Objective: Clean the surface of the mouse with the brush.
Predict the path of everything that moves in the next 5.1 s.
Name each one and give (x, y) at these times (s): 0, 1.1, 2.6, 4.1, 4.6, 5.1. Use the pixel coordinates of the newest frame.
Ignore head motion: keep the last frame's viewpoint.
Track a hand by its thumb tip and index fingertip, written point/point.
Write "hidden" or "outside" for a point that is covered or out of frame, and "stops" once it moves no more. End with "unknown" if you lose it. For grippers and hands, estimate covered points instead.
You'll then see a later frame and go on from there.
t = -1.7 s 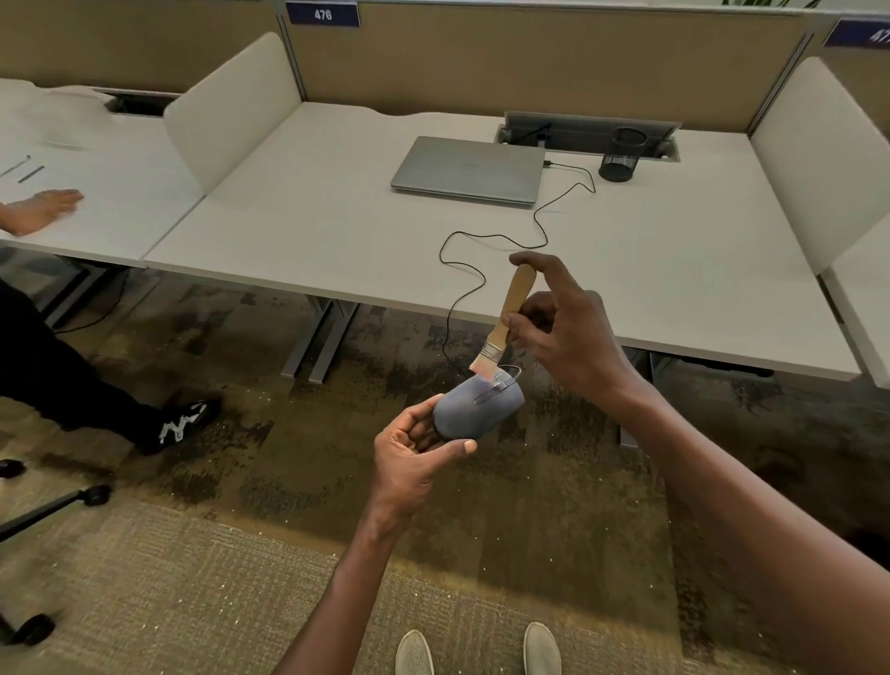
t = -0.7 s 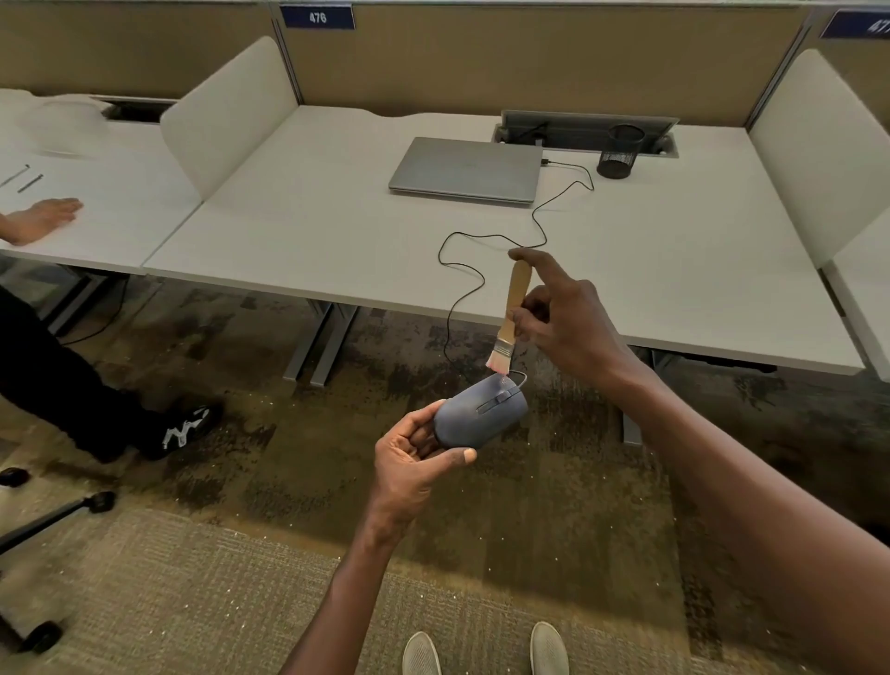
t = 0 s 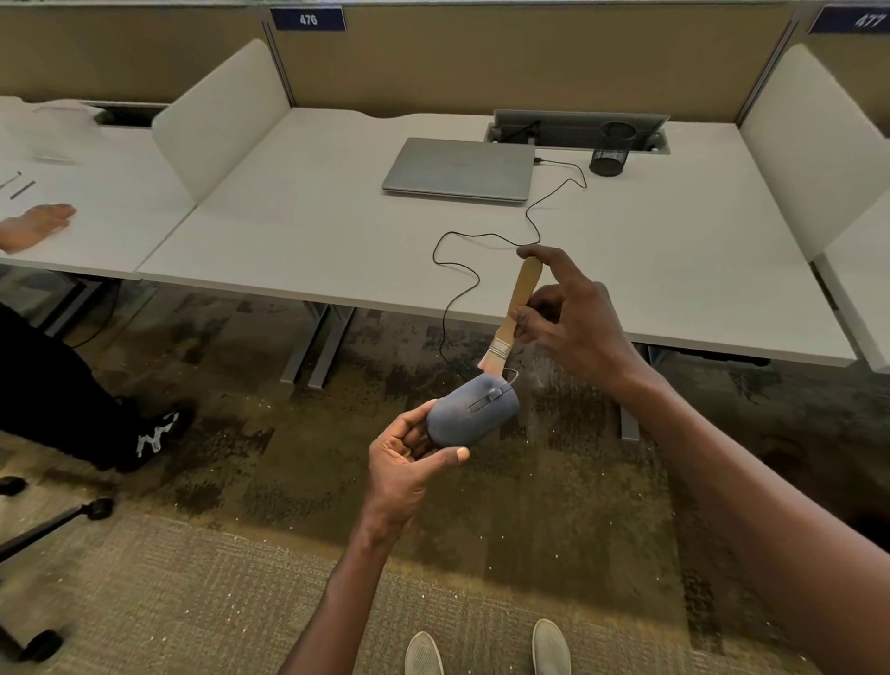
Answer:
small wooden-handled brush: (512, 316) (525, 324) (477, 347) (489, 321) (497, 325) (507, 320)
right hand: (515, 311)/(522, 249) (529, 321)/(534, 256) (487, 339)/(461, 301) (486, 313)/(489, 241) (504, 319)/(501, 273) (513, 315)/(512, 269)

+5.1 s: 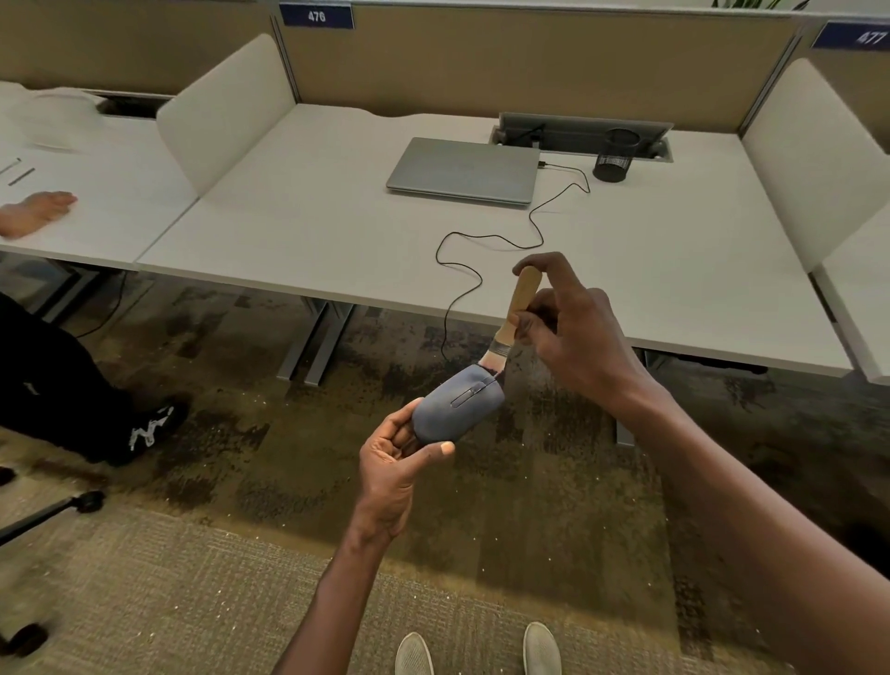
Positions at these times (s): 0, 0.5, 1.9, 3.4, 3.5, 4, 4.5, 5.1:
dark gray wired mouse: (459, 404) (449, 398) (440, 399) stops
small wooden-handled brush: (513, 320) (505, 325) (497, 356) (527, 342) (532, 339) (521, 342) (516, 362) (497, 348)
left hand: (447, 456)/(425, 407) (441, 450)/(417, 404) (437, 448)/(411, 406) (436, 441)/(410, 400) stops
right hand: (519, 315)/(520, 269) (510, 322)/(511, 280) (496, 356)/(493, 314) (530, 335)/(553, 305) (536, 331)/(560, 302) (519, 339)/(545, 301) (517, 363)/(542, 331) (495, 347)/(518, 298)

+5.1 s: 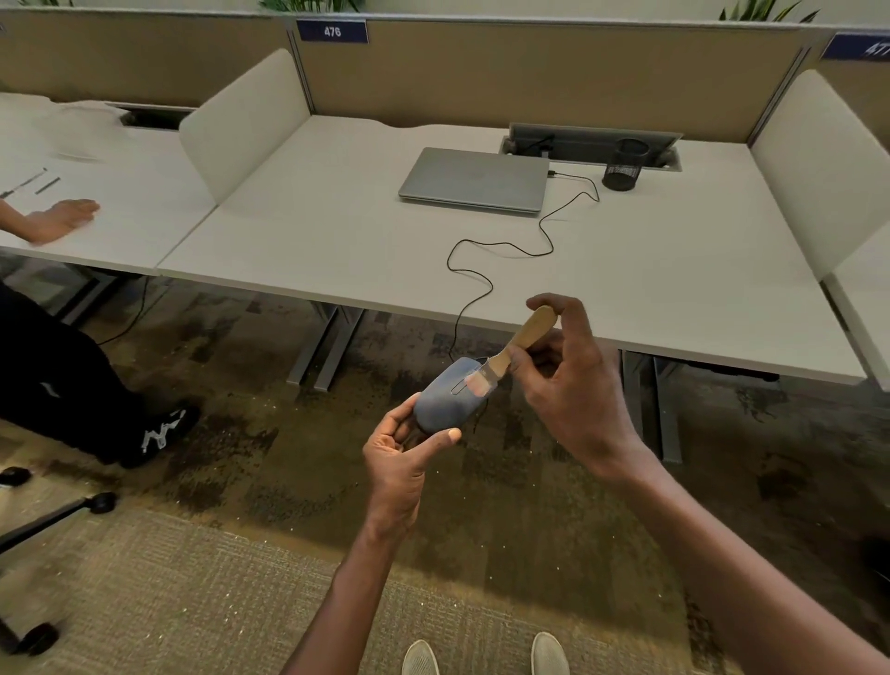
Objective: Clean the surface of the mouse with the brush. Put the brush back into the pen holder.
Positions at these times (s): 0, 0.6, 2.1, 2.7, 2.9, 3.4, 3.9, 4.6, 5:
dark gray wired mouse: (453, 395) (438, 410) (424, 392) (409, 393) (411, 381) (516, 311) (589, 253) (589, 191) (598, 185)
small wooden-handled brush: (512, 351) (423, 360) (513, 328) (500, 332) (517, 332) (624, 304) (695, 240) (669, 152) (664, 112)
left hand: (453, 439)/(423, 399) (448, 443)/(420, 403) (420, 443)/(395, 400) (403, 440)/(380, 397) (407, 425)/(382, 386) (524, 347)/(484, 324) (607, 280)/(563, 266) (600, 213)/(571, 200) (612, 198)/(579, 197)
right hand: (509, 350)/(532, 303) (416, 350)/(421, 293) (512, 322)/(538, 277) (500, 328)/(522, 284) (515, 331)/(539, 287) (625, 303)/(652, 261) (703, 237)/(726, 197) (685, 141)/(687, 118) (685, 97)/(680, 93)

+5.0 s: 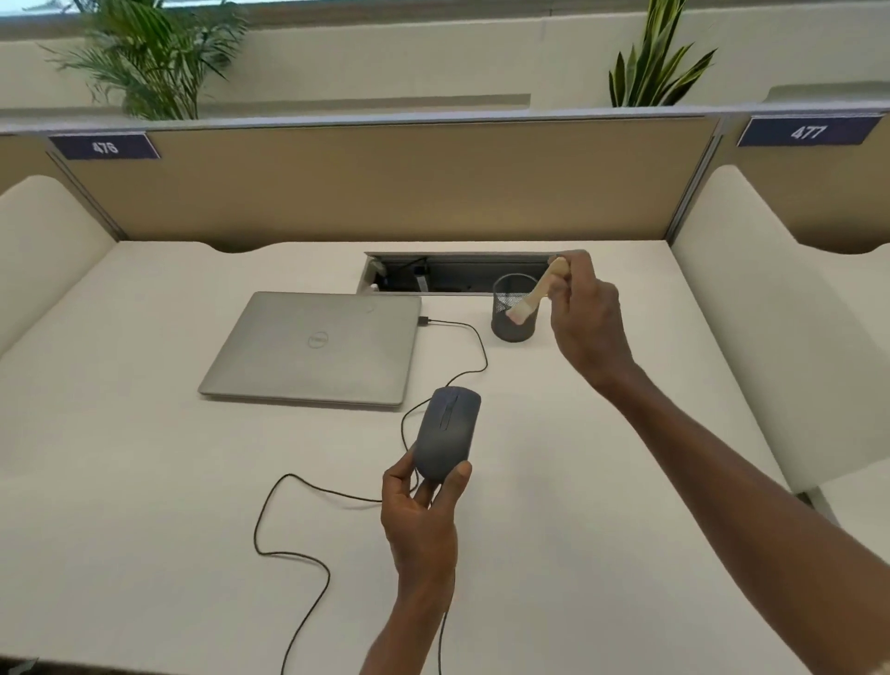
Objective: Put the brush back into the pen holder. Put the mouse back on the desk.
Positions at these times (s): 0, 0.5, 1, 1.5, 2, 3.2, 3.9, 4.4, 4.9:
dark gray wired mouse: (448, 433) (459, 417) (467, 410) (470, 406) (473, 408) (509, 478) (504, 477) stops
small wooden-handled brush: (538, 291) (529, 276) (515, 302) stops
left hand: (468, 470)/(424, 449) (480, 454)/(441, 434) (490, 449)/(451, 427) (494, 448)/(454, 424) (495, 445)/(453, 424) (480, 491)/(503, 483) (470, 480)/(498, 486) (469, 476)/(488, 500) (455, 473)/(476, 481)
right hand: (563, 278)/(556, 269) (543, 255)/(543, 259) (528, 281)/(532, 281) (522, 278)/(526, 260) (543, 335)/(538, 335) (528, 480)/(523, 459) (520, 476)/(516, 484) (519, 478)/(516, 489) (540, 464)/(537, 491)

